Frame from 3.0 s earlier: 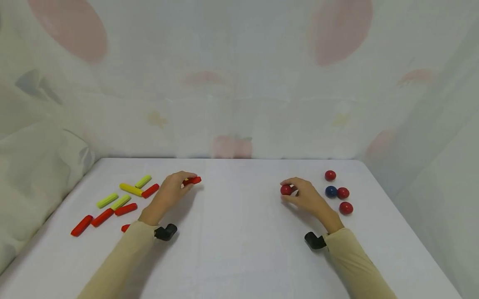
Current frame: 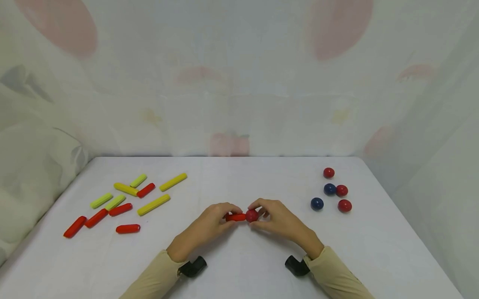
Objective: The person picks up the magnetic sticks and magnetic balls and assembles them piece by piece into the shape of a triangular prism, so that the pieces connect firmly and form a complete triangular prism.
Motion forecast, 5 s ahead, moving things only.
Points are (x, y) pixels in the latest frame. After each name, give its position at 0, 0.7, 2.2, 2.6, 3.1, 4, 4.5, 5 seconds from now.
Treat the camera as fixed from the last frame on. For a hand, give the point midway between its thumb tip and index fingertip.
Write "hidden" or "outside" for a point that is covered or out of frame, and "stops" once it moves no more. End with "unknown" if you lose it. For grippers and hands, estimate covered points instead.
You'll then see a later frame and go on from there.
red magnetic ball: (251, 216) (252, 221) (252, 221) (252, 221) (252, 221) (250, 217) (251, 217) (240, 224)
blue magnetic ball: (317, 203) (317, 203) (317, 203) (317, 203) (317, 203) (314, 203) (303, 203) (294, 205)
right hand: (244, 220) (244, 225) (279, 205) (291, 203) (301, 203) (304, 207) (295, 207) (285, 208)

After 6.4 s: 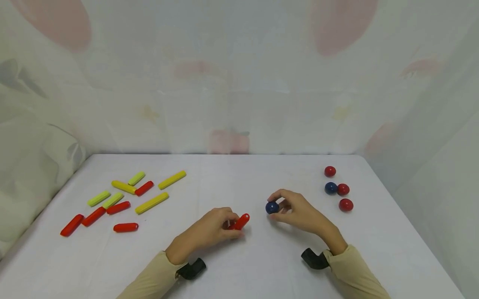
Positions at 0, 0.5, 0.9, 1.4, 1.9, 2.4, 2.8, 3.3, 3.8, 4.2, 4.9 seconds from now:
blue magnetic ball: (272, 208) (266, 212) (261, 215) (258, 219) stops
left hand: (237, 234) (233, 232) (233, 231) (233, 230) (230, 228) (227, 223) (221, 215) (204, 200) (181, 186) (165, 184) (149, 186)
right hand: (265, 212) (258, 215) (254, 218) (251, 222) stops

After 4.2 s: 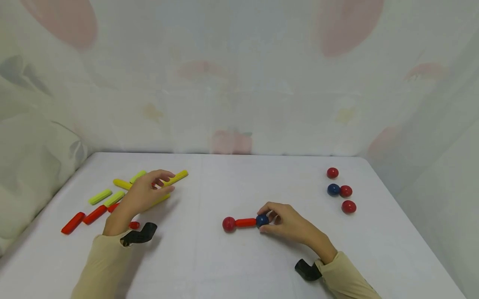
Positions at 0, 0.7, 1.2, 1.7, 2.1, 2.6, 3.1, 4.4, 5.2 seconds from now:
red magnetic stick: (245, 223) (245, 223) (245, 223) (245, 223) (245, 223) (245, 223) (245, 223) (250, 212) (249, 213)
red magnetic ball: (229, 224) (229, 224) (229, 224) (229, 224) (229, 224) (229, 224) (229, 224) (236, 206) (234, 210)
red magnetic stick: (146, 186) (146, 186) (147, 189) (152, 184) (159, 184) (175, 183) (192, 192) (224, 216) (225, 224)
left hand: (167, 183) (151, 184) (146, 190) (152, 186) (158, 184) (171, 184) (189, 192) (221, 218) (223, 218)

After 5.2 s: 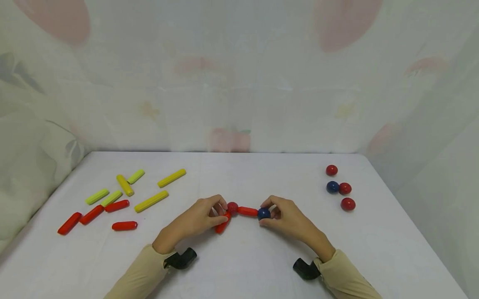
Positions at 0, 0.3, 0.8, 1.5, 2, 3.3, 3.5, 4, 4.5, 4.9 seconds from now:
red magnetic ball: (232, 208) (231, 212) (231, 216) (230, 220) (227, 216) stops
blue magnetic ball: (263, 214) (264, 212) (263, 212) (263, 213) (258, 206) (257, 202) stops
red magnetic stick: (223, 223) (225, 227) (226, 231) (232, 237) (230, 233) stops
blue magnetic ball: (332, 187) (332, 187) (332, 187) (332, 187) (332, 187) (332, 187) (332, 187) (332, 187) (332, 187) (322, 191)
left hand: (221, 217) (221, 213) (225, 221) (228, 229) (226, 222) stops
right hand: (255, 218) (255, 216) (255, 216) (255, 217) (266, 205) (310, 187) (314, 187) (321, 186) (323, 189) (315, 194)

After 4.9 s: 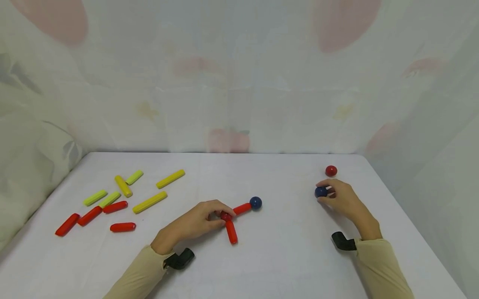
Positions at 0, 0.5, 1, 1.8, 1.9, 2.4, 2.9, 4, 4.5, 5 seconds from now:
red magnetic stick: (242, 208) (242, 208) (242, 208) (238, 202) (238, 202) (237, 200) (237, 199) (237, 200) (241, 204) (243, 213)
blue magnetic ball: (256, 203) (256, 203) (256, 202) (250, 194) (249, 194) (248, 193) (246, 190) (244, 190) (252, 197) (259, 212)
red magnetic stick: (231, 231) (231, 231) (230, 230) (230, 224) (231, 223) (232, 223) (234, 222) (239, 224) (234, 228) (228, 233)
blue magnetic ball: (321, 192) (311, 191) (299, 192) (277, 205) (275, 206) (265, 214) (259, 223) (253, 234) (243, 245) (228, 253)
right hand: (314, 195) (304, 194) (292, 195) (269, 210) (267, 211) (258, 219) (250, 228) (242, 237) (245, 230) (249, 220)

